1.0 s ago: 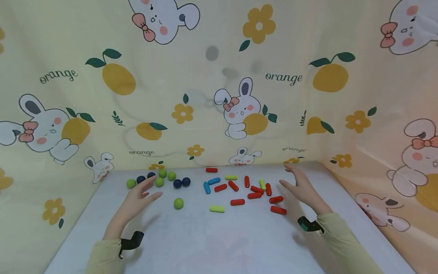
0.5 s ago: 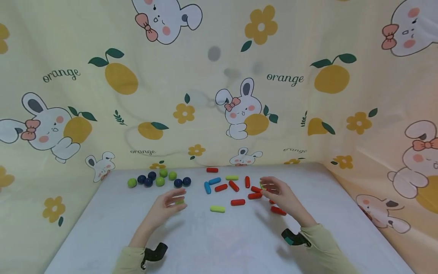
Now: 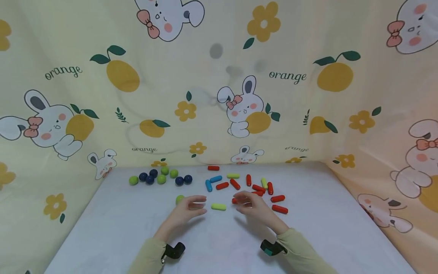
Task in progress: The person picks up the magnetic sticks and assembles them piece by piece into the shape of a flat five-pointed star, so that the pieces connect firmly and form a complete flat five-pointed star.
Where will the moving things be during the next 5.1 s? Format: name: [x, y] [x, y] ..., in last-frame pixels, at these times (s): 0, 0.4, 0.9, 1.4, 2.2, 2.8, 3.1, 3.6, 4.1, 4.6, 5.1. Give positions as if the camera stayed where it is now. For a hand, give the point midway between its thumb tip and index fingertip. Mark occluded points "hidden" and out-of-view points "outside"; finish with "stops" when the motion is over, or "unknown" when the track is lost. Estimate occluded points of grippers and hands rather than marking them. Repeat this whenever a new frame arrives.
yellow-green magnetic stick: [218, 207] [218, 207] [219, 207] [219, 218] [220, 221] stops
green magnetic ball: [180, 199] [180, 199] [180, 199] [180, 199] [180, 199] [180, 199] [180, 199] [181, 200] [183, 200] [196, 212] [206, 219]
left hand: [210, 203] [216, 204] [218, 206] [219, 217] [217, 218] [188, 190] [182, 191] [187, 197] [190, 199] [204, 210] [213, 217]
right hand: [239, 202] [229, 204] [226, 205] [225, 217] stops

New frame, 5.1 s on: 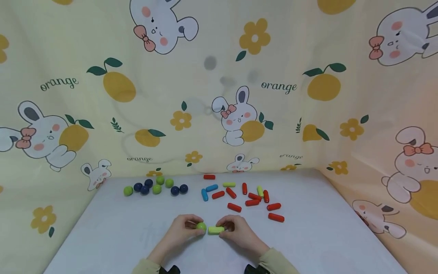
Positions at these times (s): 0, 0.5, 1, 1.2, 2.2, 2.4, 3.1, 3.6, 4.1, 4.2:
red magnetic stick: [234, 207] [234, 207] [234, 207] [234, 207] [230, 208] [227, 209] [214, 218] [212, 218] [210, 218] [207, 217]
right hand: [221, 228] [221, 228] [226, 221] [233, 210] [232, 208] [228, 208] [215, 218] [213, 217] [219, 217] [220, 224]

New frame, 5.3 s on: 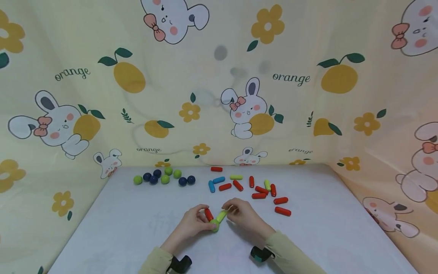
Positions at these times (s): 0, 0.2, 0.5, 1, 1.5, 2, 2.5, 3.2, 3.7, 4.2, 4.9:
yellow-green magnetic stick: [221, 217] [220, 218] [219, 219] [219, 215] [220, 210] stops
green magnetic ball: [214, 225] [215, 227] [215, 227] [216, 226] [223, 221] [228, 218] [230, 218] stops
red magnetic stick: [209, 215] [209, 216] [209, 217] [207, 219] [211, 217] [215, 216] [218, 217] [217, 219] [217, 219] [217, 221] [218, 222]
dark blue magnetic ball: [183, 181] [183, 181] [183, 181] [183, 181] [183, 181] [183, 181] [183, 181] [183, 181] [183, 182] [188, 189] [214, 200]
left hand: [217, 215] [214, 211] [211, 211] [210, 211] [210, 211] [212, 209] [203, 199] [189, 179] [190, 182] [193, 187] [218, 197]
right hand: [228, 212] [226, 221] [221, 224] [221, 223] [226, 218] [230, 214] [233, 216] stops

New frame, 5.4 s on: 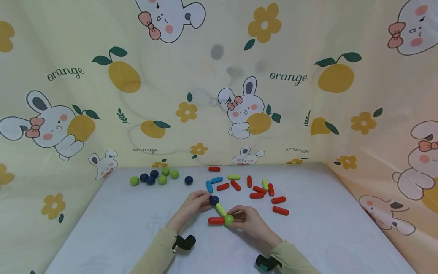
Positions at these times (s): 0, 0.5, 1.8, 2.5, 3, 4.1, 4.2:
dark blue magnetic ball: [189, 180] [189, 180] [194, 185] [196, 196] [200, 213] [203, 214] [203, 211]
left hand: [215, 194] [205, 182] [200, 182] [202, 193] [207, 210] stops
right hand: [232, 218] [231, 218] [232, 218] [232, 218] [232, 219] [220, 200] [222, 201]

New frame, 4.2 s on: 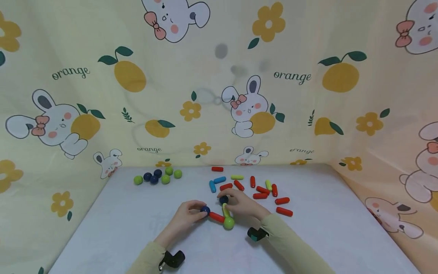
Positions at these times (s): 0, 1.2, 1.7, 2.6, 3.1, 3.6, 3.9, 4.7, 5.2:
yellow-green magnetic stick: [226, 211] [223, 228] [224, 228] [224, 231] [224, 231] [224, 231] [224, 231] [238, 223] [244, 214]
green magnetic ball: [229, 223] [210, 232] [210, 233] [210, 234] [210, 234] [210, 234] [211, 235] [230, 235] [243, 227]
red magnetic stick: [216, 217] [210, 218] [210, 219] [211, 220] [211, 220] [210, 219] [210, 220] [219, 225] [230, 225]
dark blue magnetic ball: [224, 200] [236, 224] [236, 224] [237, 227] [237, 227] [237, 227] [236, 226] [244, 213] [246, 203]
dark blue magnetic ball: [205, 211] [210, 205] [210, 205] [212, 206] [212, 206] [212, 206] [211, 206] [210, 215] [217, 223]
red magnetic stick: [260, 196] [260, 196] [259, 195] [236, 195] [223, 197] [220, 198] [218, 198] [208, 204] [209, 211]
right hand: [225, 202] [243, 210] [262, 194] [238, 196] [224, 198] [222, 197] [230, 199] [244, 212] [248, 203]

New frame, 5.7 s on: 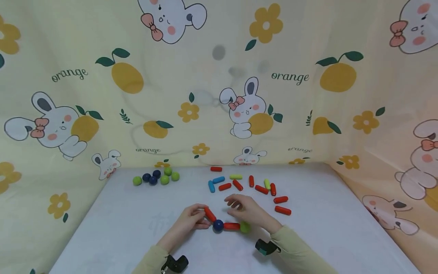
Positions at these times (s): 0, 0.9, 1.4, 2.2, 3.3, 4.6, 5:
green magnetic ball: [164, 180] [164, 180] [165, 179] [173, 186] [200, 206] [204, 207] [207, 206]
left hand: [211, 209] [192, 189] [172, 174] [179, 184] [205, 200] [212, 205] [214, 206]
right hand: [230, 206] [216, 220] [216, 219] [216, 220] [217, 220] [246, 200] [249, 204]

